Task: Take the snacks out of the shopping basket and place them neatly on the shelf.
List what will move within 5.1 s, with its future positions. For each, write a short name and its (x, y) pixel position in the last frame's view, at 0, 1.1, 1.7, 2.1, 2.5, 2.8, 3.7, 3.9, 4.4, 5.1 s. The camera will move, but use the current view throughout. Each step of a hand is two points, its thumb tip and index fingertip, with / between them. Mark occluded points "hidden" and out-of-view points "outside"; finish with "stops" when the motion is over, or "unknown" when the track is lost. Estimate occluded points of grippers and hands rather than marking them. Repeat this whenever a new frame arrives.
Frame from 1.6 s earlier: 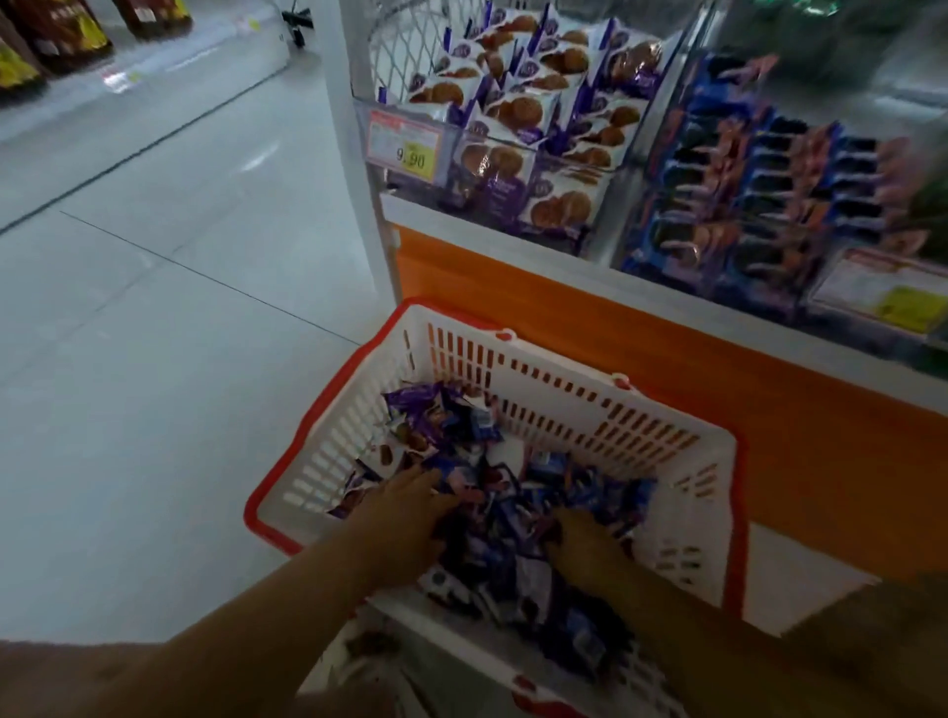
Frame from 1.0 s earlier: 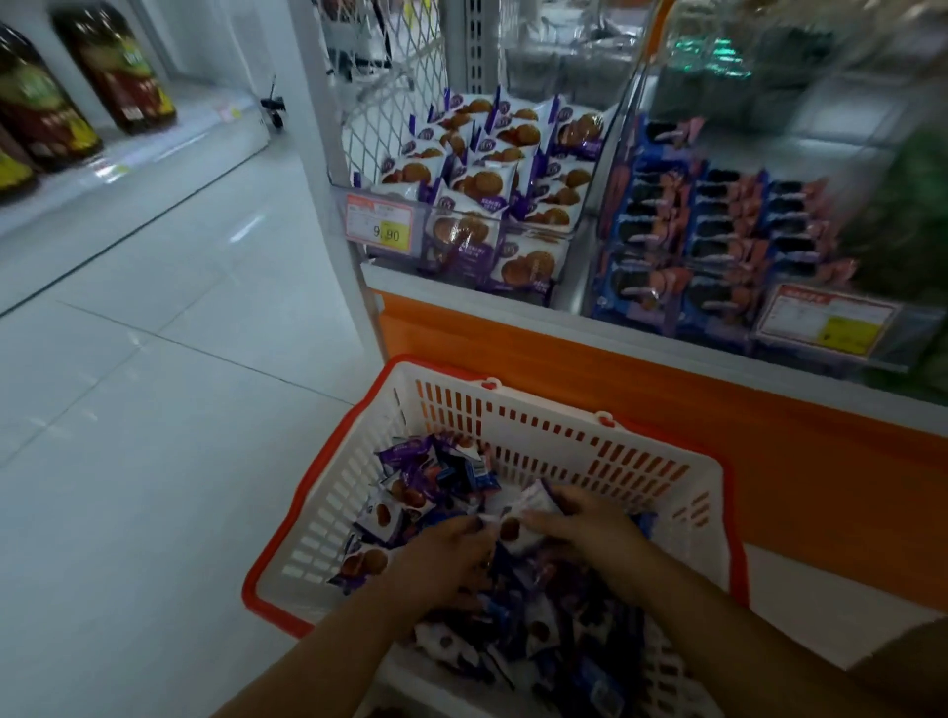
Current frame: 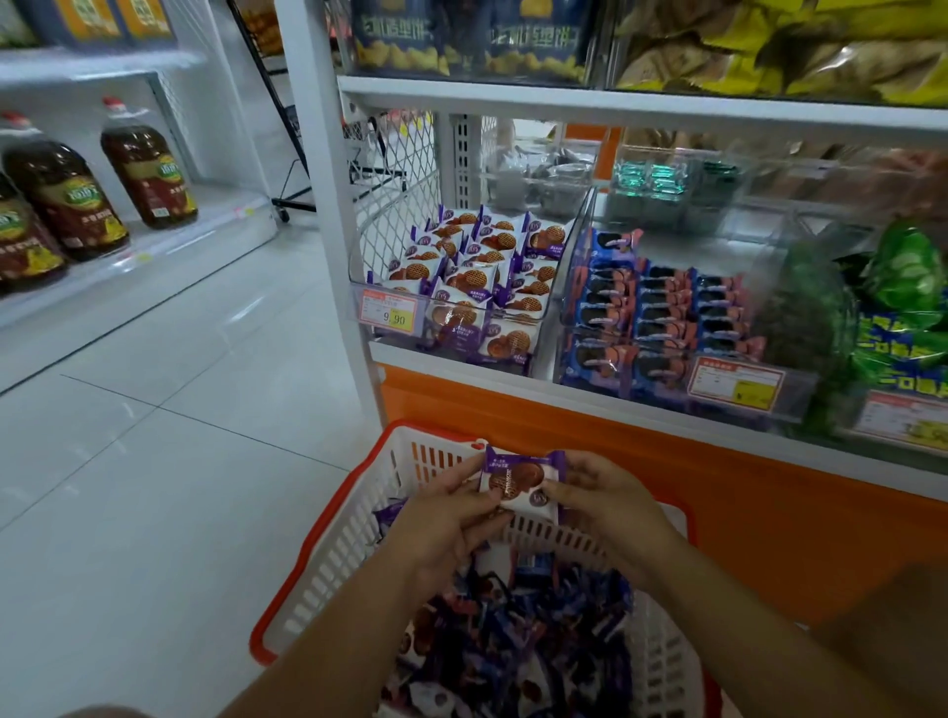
white and purple cookie packet: (521, 483) (523, 206) (536, 245) stops
white and purple cookie packet: hidden hidden hidden hidden hidden hidden (498, 526) (498, 494) (519, 221) (548, 272)
left hand: (503, 496)/(500, 456) (435, 301)/(435, 275) (431, 315)/(427, 277) (439, 492)/(448, 450) (447, 666)/(457, 621) (445, 678)/(455, 623) (480, 508)/(490, 509) (482, 468)/(491, 469) (449, 320)/(432, 266) (430, 318)/(423, 266)
right hand: (542, 483)/(538, 460) (538, 208)/(539, 198) (538, 238)/(539, 226) (488, 355)/(479, 330) (541, 675)/(536, 649) outside/(516, 629) (522, 514)/(508, 507) (518, 479)/(507, 471) (514, 216)/(523, 194) (533, 277)/(538, 248)

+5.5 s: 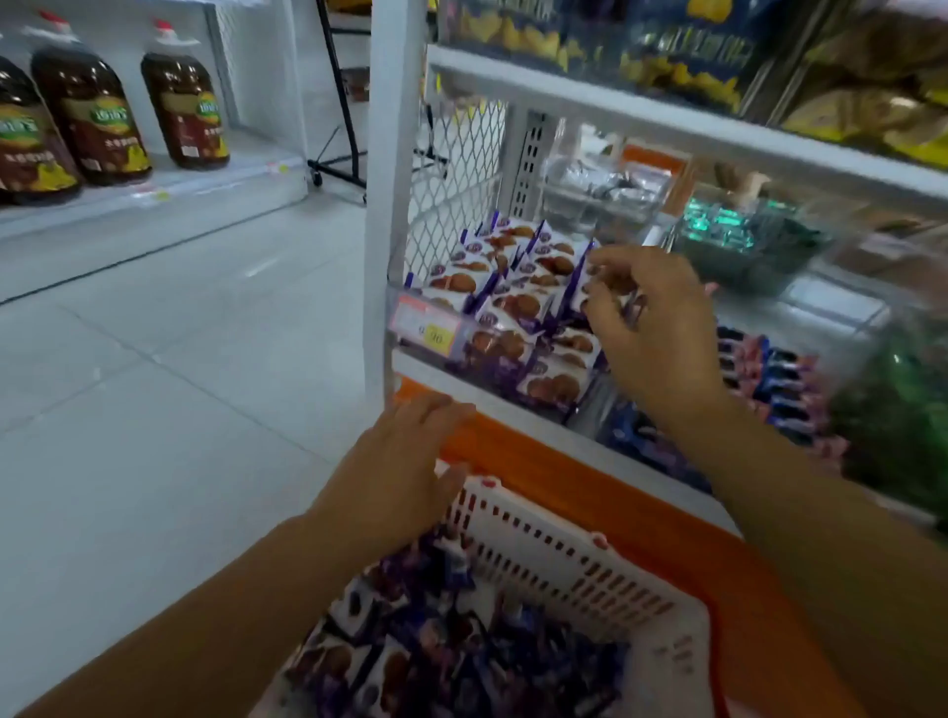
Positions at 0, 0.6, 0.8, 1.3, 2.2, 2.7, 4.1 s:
white and purple cookie packet: hidden hidden hidden (518, 636) (593, 289) (583, 327) (583, 317)
left hand: (474, 481)/(482, 424) outside outside (498, 637)/(505, 628) (457, 364)/(463, 297) (438, 386)/(451, 328) (447, 644)/(441, 590)
right hand: (591, 310)/(583, 279) outside outside (523, 649)/(515, 631) (581, 293)/(612, 275) (568, 322)/(589, 294) (464, 635)/(457, 642)

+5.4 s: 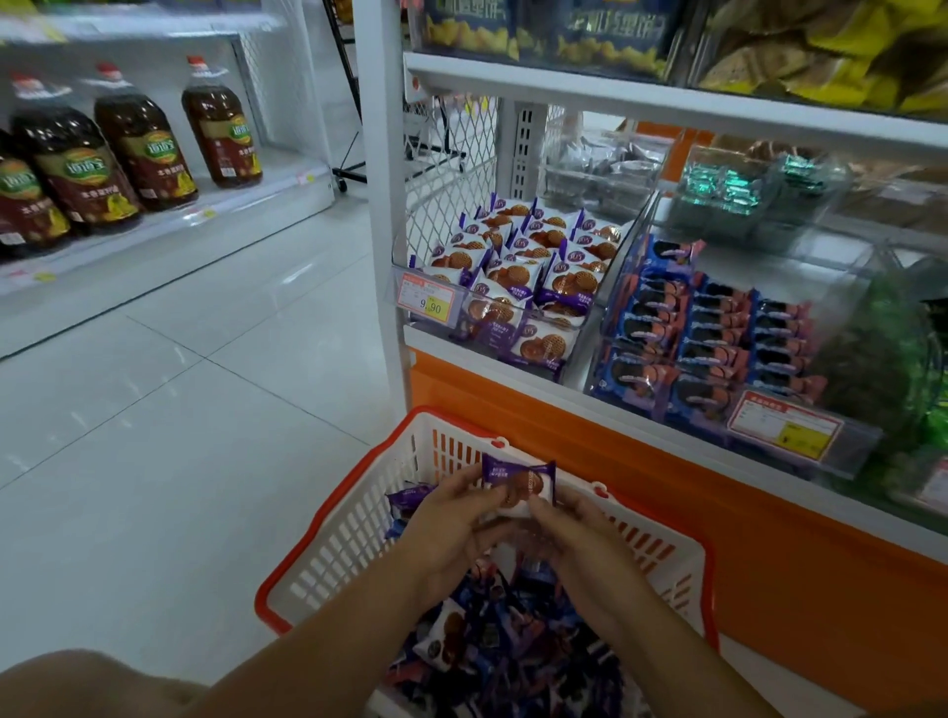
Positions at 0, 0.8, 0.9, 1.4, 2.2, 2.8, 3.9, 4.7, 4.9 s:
white and purple cookie packet: (517, 486) (566, 276) (561, 293) stops
white and purple cookie packet: hidden hidden hidden hidden hidden hidden (533, 467) (557, 286) (547, 320)
left hand: (512, 491)/(518, 465) (468, 324)/(462, 264) (466, 329)/(462, 267) (450, 421)/(461, 399) (464, 542)/(479, 512) (466, 514)/(466, 508) (520, 468)/(529, 453) (520, 322)/(513, 266) (514, 330)/(503, 276)
right hand: (529, 492)/(527, 476) (559, 279)/(558, 256) (555, 290)/(558, 269) (555, 265)/(554, 241) (534, 582)/(531, 572) (529, 589)/(528, 581) (533, 470)/(535, 456) (561, 279)/(562, 260) (544, 305)/(555, 296)

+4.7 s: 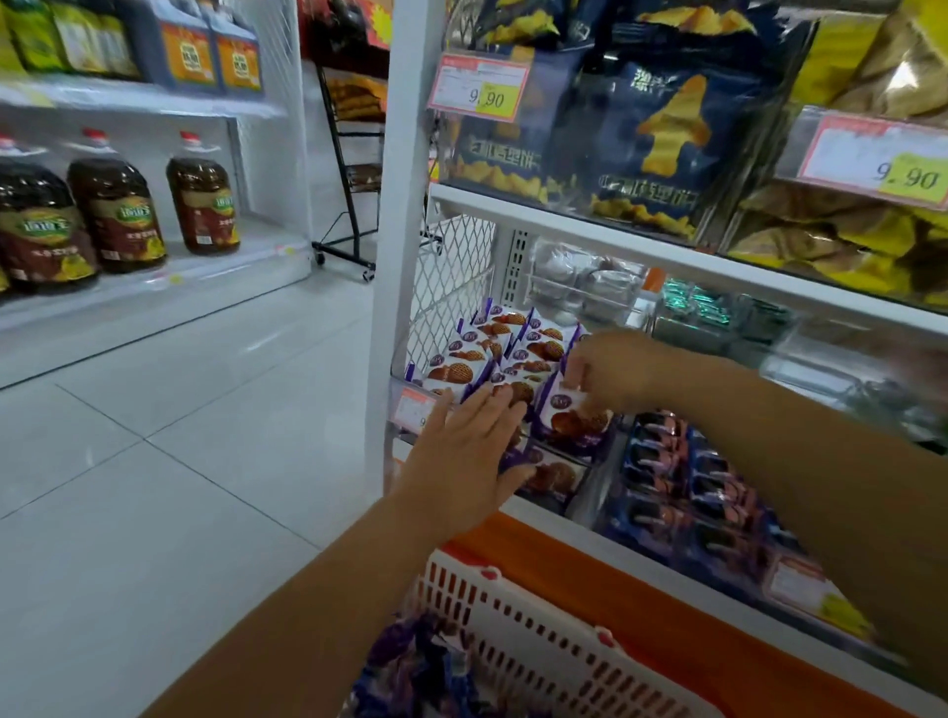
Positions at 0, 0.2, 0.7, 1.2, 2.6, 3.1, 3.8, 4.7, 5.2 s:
white and purple cookie packet: (572, 416) (558, 449) stops
blue and pink cookie packet: hidden hidden hidden hidden (607, 701) (756, 433) (669, 384) stops
left hand: (535, 456)/(525, 391) (524, 461)/(510, 397) (512, 515)/(516, 454) outside (587, 709)/(586, 672) (660, 446)/(649, 390) (639, 433)/(625, 376) outside outside
right hand: (576, 409)/(574, 386) (555, 434)/(564, 420) (607, 412)/(600, 386) outside outside/(607, 685) (754, 439)/(765, 425) (664, 385)/(692, 390) outside (547, 717)/outside

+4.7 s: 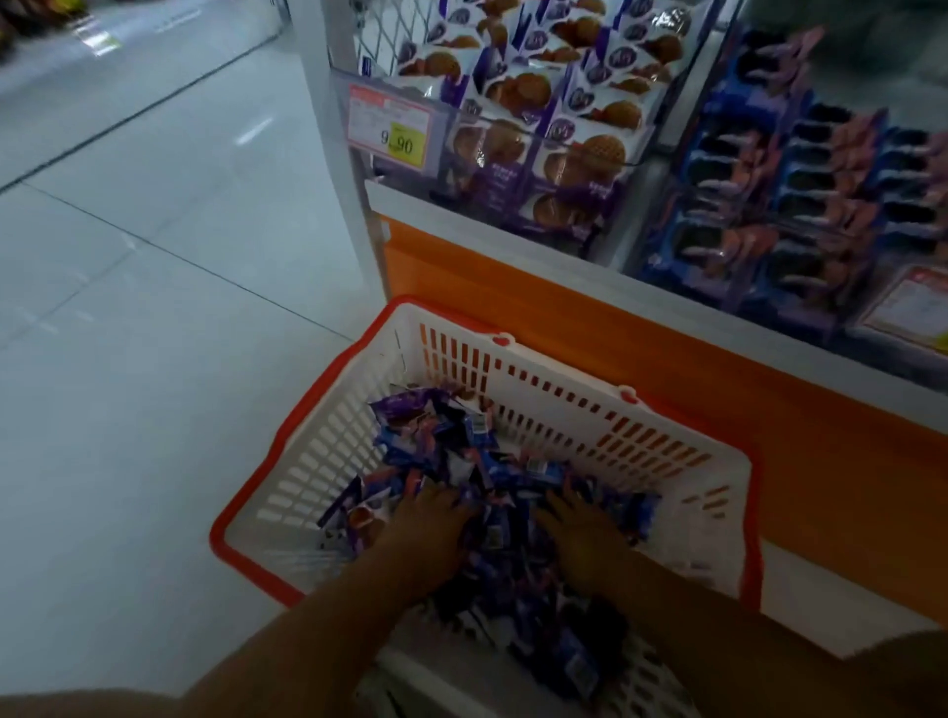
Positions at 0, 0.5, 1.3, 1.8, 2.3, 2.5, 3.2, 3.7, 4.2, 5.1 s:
blue and pink cookie packet: hidden (536, 494) (670, 332) (781, 89) (758, 97) stops
blue and pink cookie packet: hidden hidden hidden hidden hidden hidden hidden (487, 475) (561, 439) (772, 105)
left hand: (465, 540)/(473, 497) (531, 516)/(512, 466) (657, 324)/(663, 319) (714, 154)/outside (669, 155)/(686, 27) (547, 344)/(561, 298) (464, 522)/(463, 485) (484, 480)/(472, 468) (535, 448)/(545, 429) (699, 168)/(698, 39)
right hand: (563, 554)/(539, 499) (559, 465)/(565, 485) (694, 338)/(694, 343) (784, 87)/(833, 110) outside (757, 74)/(763, 9) (506, 492)/(503, 434) (484, 507)/(499, 489) (553, 461)/(557, 425) (773, 111)/(800, 140)

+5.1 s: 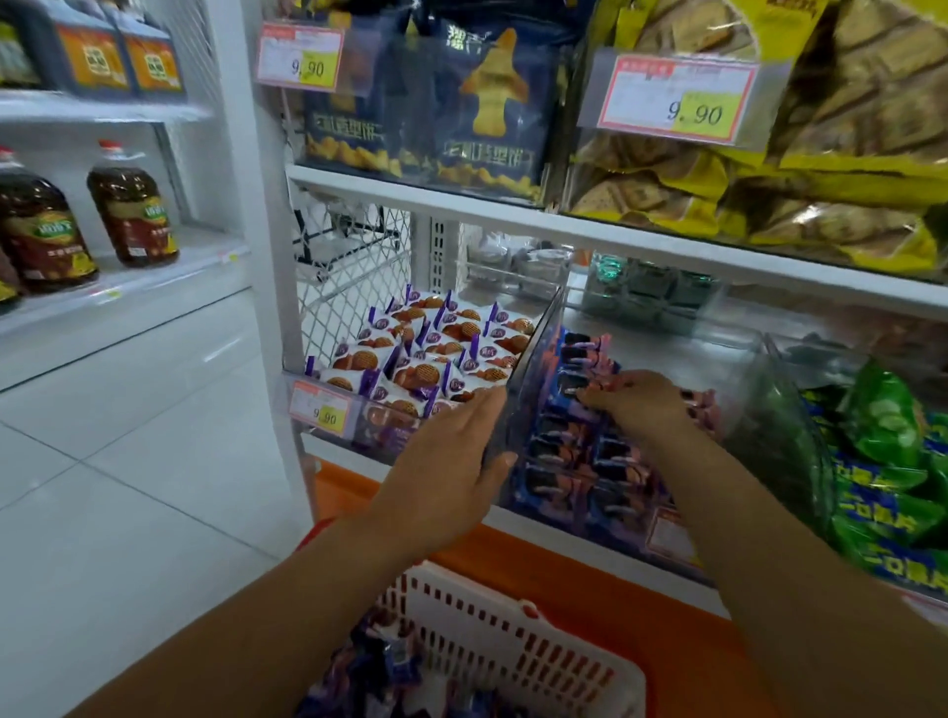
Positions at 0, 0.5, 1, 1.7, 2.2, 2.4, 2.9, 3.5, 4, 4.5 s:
blue and pink cookie packet: (575, 389) (558, 402) (566, 402) stops
blue and pink cookie packet: hidden hidden hidden hidden (456, 701) (456, 664) (505, 543) (574, 408) (552, 432) (555, 427)
left hand: (516, 446)/(505, 373) (476, 439)/(489, 378) outside/(413, 706) outside outside/(432, 688) (436, 684)/(450, 665) (492, 552)/(500, 540) (498, 414)/(490, 358) (511, 433)/(505, 366) (507, 441)/(502, 368)
right hand: (575, 394)/(593, 412) (559, 399)/(591, 409) (471, 685)/(466, 702) outside (434, 698)/(451, 696) (472, 640)/(452, 654) (510, 553)/(515, 537) (574, 409)/(591, 406) (545, 427)/(570, 423) (549, 418)/(575, 379)

